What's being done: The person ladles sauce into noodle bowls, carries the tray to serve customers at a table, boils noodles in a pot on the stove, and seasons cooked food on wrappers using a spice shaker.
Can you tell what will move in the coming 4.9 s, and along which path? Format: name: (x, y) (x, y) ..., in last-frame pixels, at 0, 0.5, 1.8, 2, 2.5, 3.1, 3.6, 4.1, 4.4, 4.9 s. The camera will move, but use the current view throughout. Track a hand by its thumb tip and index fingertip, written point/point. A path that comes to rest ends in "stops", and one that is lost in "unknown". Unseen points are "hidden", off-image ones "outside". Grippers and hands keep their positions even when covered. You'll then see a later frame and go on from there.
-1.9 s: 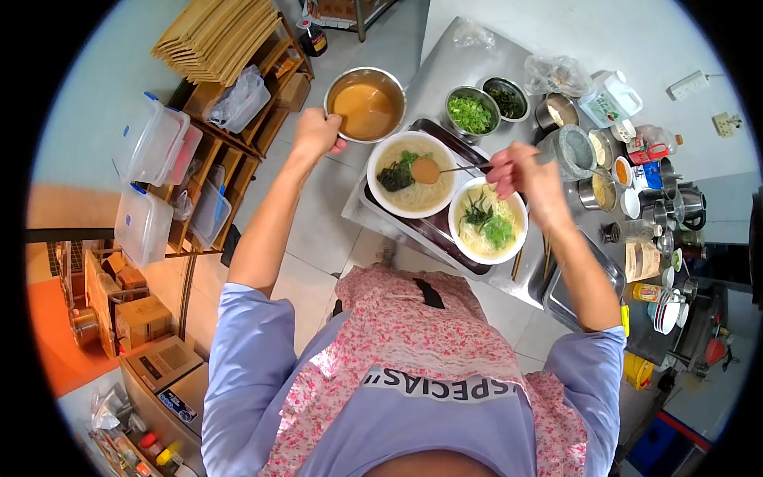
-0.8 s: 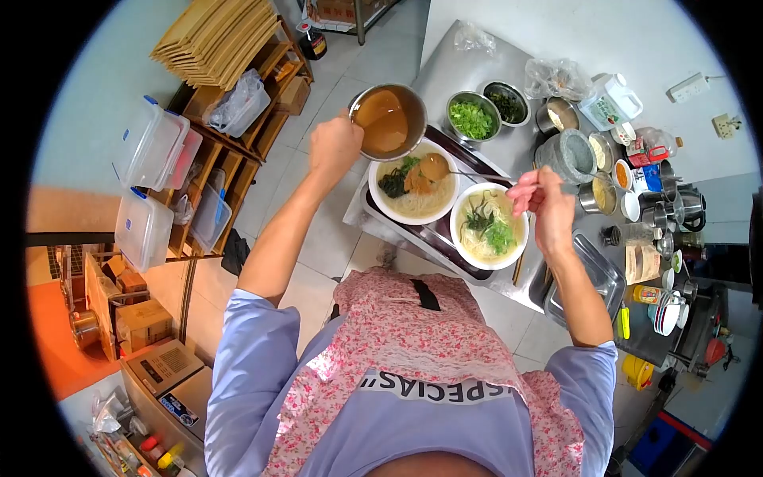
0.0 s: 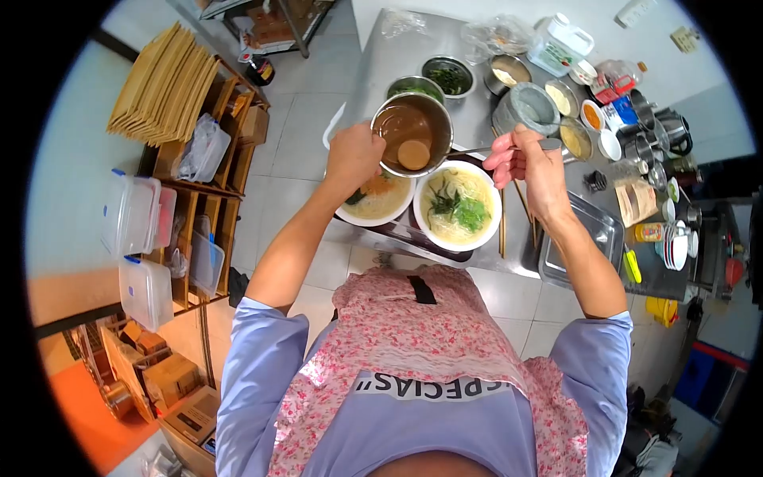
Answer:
steel sauce pot: (411, 135) (463, 150) (422, 132) (427, 135) (452, 123) (396, 43) stops
small metal ladle: (455, 151) (507, 161) (497, 228) (505, 226) (475, 139) (424, 54) (421, 44) stops
left hand: (376, 138)/(376, 146) (432, 146)/(431, 155) (390, 133)/(389, 144) (394, 137)/(394, 145) (417, 117)/(416, 127) (379, 44)/(381, 51) (385, 47)/(387, 57) (318, 97)/(320, 103) (270, 186)/(277, 185) (262, 251)/(269, 242)
right hand: (521, 127)/(499, 147) (575, 149)/(551, 166) (511, 283)/(516, 277) (529, 271)/(529, 268) (547, 142)/(526, 147) (525, 35)/(523, 29) (496, 41)/(495, 41) (508, 26)/(507, 26) (514, 12)/(507, 12) (487, 180)/(479, 178)

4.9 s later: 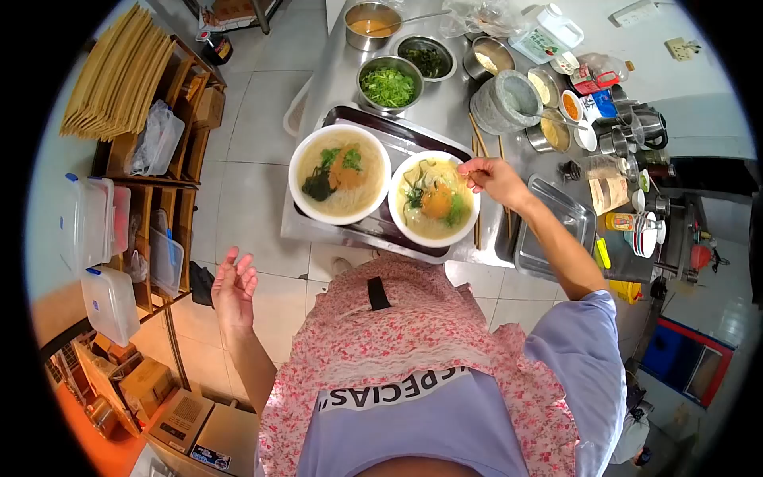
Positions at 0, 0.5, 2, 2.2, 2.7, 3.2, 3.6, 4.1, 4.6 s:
left hand: (227, 263)/(233, 251) (219, 300)/(224, 287) (261, 254)/(265, 248) (253, 259)/(258, 253) (234, 290)/(238, 279) (226, 309)/(231, 298) (225, 315)/(229, 304) (228, 309)/(234, 298) (245, 294)/(250, 284)
right hand: (470, 175)/(461, 172) (428, 206)/(419, 203) (484, 48)/(483, 47) (498, 36)/(496, 34) (471, 183)/(468, 178) (449, 225)/(441, 219) (391, 178)/(387, 173) (327, 140)/(315, 132) (595, 204)/(594, 205)

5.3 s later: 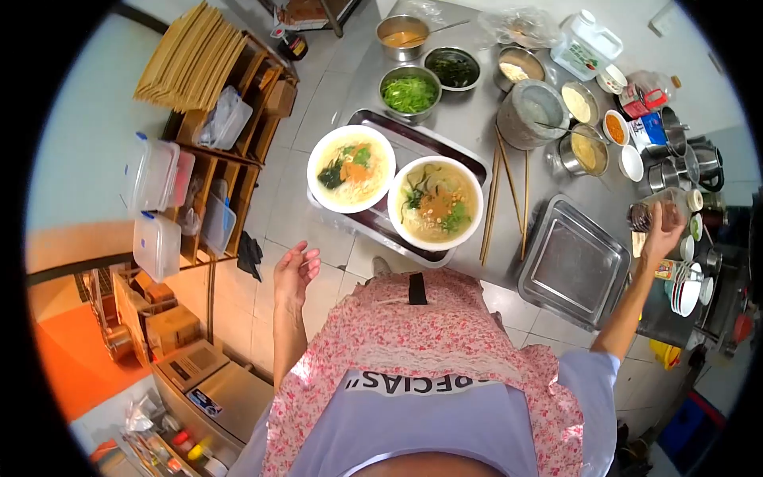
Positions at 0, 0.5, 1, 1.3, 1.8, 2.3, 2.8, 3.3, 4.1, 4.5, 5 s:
white bowl of noodles: (352, 168) (352, 168) (352, 168) (352, 168) (352, 168) (352, 168) (352, 168) (351, 172) (263, 273) (207, 365) (164, 385)
white bowl of noodles: (435, 203) (435, 203) (435, 203) (435, 203) (435, 203) (435, 203) (435, 203) (439, 204) (336, 255) (213, 336) (152, 340)
steel serving tray: (395, 186) (395, 186) (395, 186) (395, 186) (395, 186) (395, 186) (396, 186) (401, 189) (326, 244) (225, 329) (164, 357)
clear condiment bottle: (668, 211) (535, 191) (450, 187) (411, 159) (468, 171) (647, 213) (634, 209) (634, 209) hidden hidden hidden
left hand: (298, 250)/(304, 245) (274, 255)/(282, 248) (249, 275)/(256, 267) (236, 274)/(244, 267) (241, 269)/(248, 261) (269, 202)/(275, 199) (295, 162)/(313, 164) (295, 153)/(321, 162) (228, 286)/(244, 279) (194, 388)/(202, 379) (169, 411)/(169, 398)
right hand: (659, 204)/(668, 203) (507, 195)/(503, 186) (436, 201)/(428, 176) (391, 164)/(380, 150) (446, 186)/(473, 155) (640, 198)/(654, 215) (629, 215)/(648, 226) (496, 223)/(471, 211) (402, 233)/(370, 235) (213, 292)/(224, 308) (133, 306)/(144, 323)

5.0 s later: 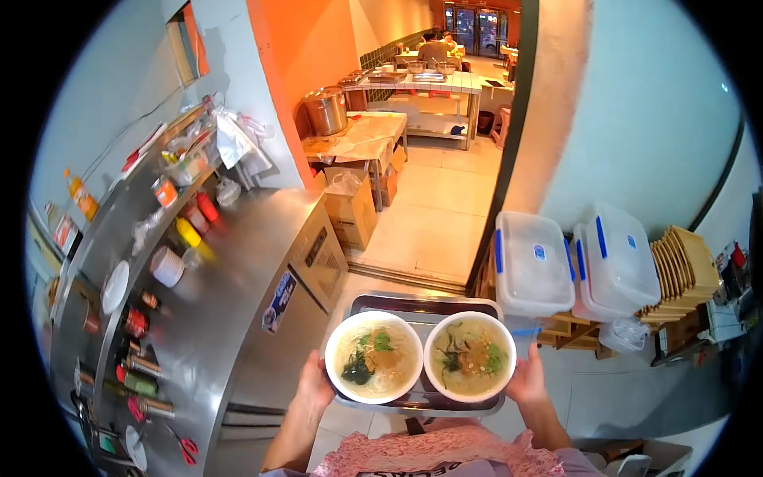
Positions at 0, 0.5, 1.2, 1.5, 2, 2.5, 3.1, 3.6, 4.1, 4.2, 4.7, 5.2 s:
white bowl of noodles: (374, 357) (355, 205) (420, 119) (456, 105) (513, 99) (563, 104) (604, 114) (624, 117) (628, 115) (627, 114) (623, 106) (615, 95)
white bowl of noodles: (470, 357) (422, 202) (460, 126) (488, 114) (537, 109) (580, 114) (620, 124) (638, 125) (640, 121) (640, 119) (634, 110) (624, 98)
steel serving tray: (422, 353) (389, 208) (440, 126) (472, 115) (526, 112) (572, 122) (612, 129) (631, 129) (634, 122) (633, 121) (628, 111) (619, 99)
left hand: (312, 349)/(341, 351) (315, 199)/(334, 200) (395, 112)/(405, 116) (437, 96)/(445, 102) (501, 90)/(507, 96) (554, 96)/(557, 102) (597, 107)/(599, 112) (617, 110)/(619, 113) (621, 108)/(623, 112) (621, 108)/(623, 112) (617, 101)/(619, 104) (610, 90)/(612, 92)
right hand: (534, 342)/(497, 345) (469, 190)/(444, 200) (489, 122)/(473, 122) (512, 115)/(500, 113) (554, 112)/(547, 112) (592, 118)/(587, 119) (630, 127)/(626, 127) (647, 130)/(643, 129) (648, 124)/(644, 123) (647, 122)/(643, 122) (640, 112)/(636, 112) (630, 100)/(626, 100)

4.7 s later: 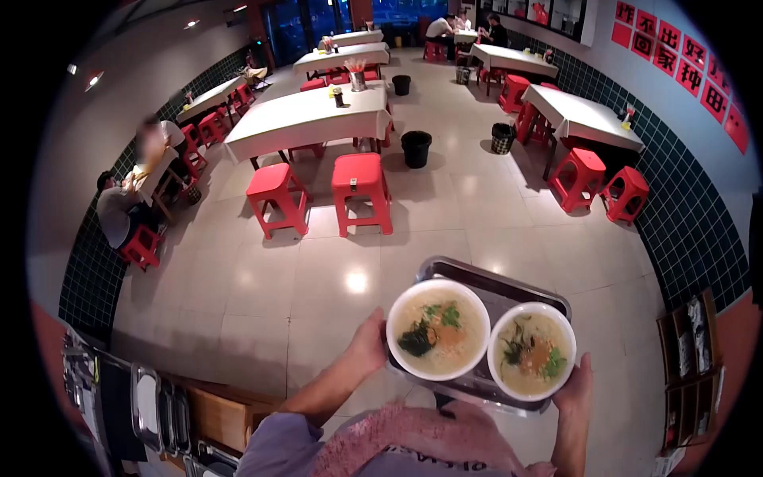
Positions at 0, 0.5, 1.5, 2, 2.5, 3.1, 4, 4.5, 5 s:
white bowl of noodles: (438, 329) (457, 139) (449, 54) (442, 43) (436, 36) (437, 30) (448, 26) (454, 26) (457, 29)
white bowl of noodles: (532, 351) (515, 157) (476, 61) (463, 48) (455, 41) (452, 34) (460, 31) (465, 30) (468, 33)
steel serving tray: (485, 335) (485, 157) (462, 63) (452, 50) (445, 42) (444, 35) (454, 31) (459, 31) (462, 33)
left hand: (380, 313)/(406, 324) (421, 130)/(438, 139) (433, 49)/(440, 52) (429, 41)/(434, 45) (426, 33)/(431, 35) (428, 29)/(432, 30) (441, 25)/(444, 27) (447, 25)/(450, 27) (451, 27)/(454, 29)
right hand: (585, 354)/(553, 346) (547, 149)/(527, 151) (491, 56)/(483, 58) (475, 42)/(468, 45) (466, 38)/(460, 40) (460, 31)/(457, 31) (467, 29)/(465, 29) (471, 28)/(469, 28) (474, 32)/(472, 32)

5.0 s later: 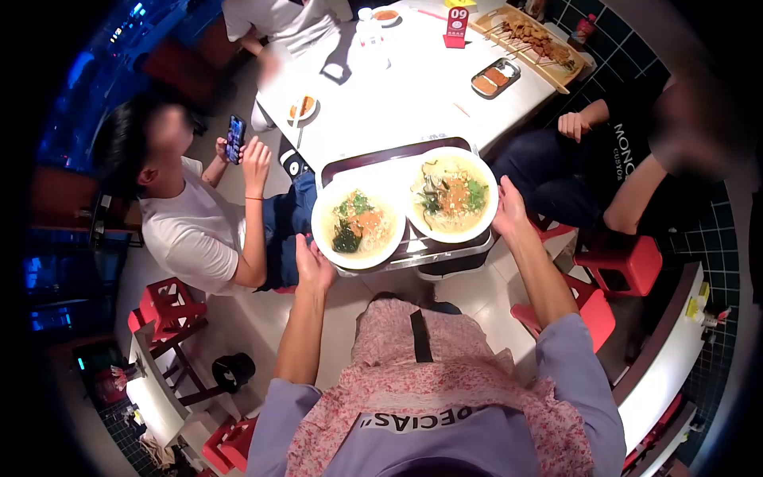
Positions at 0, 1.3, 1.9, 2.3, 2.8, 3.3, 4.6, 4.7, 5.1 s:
white bowl of noodles: (358, 223) (357, 177) stops
white bowl of noodles: (451, 194) (437, 152) (437, 148) (445, 130) (473, 92) (503, 94) (502, 86) stops
steel serving tray: (404, 206) (401, 177) stops
left hand: (299, 234)/(329, 227) (345, 114)/(355, 120) (424, 103)/(416, 125) (424, 80)/(420, 100) (454, 47)/(450, 68) (486, 57)/(484, 77) (342, 76)/(340, 71) (304, 142)/(300, 137) (313, 194)/(320, 193)
right hand: (502, 177)/(490, 181) (498, 164)/(493, 166) (479, 162)/(473, 167) (492, 142)/(484, 147) (516, 107)/(507, 111) (539, 106)/(531, 109) (544, 96)/(542, 93) (497, 100)/(490, 100) (389, 147)/(387, 155)

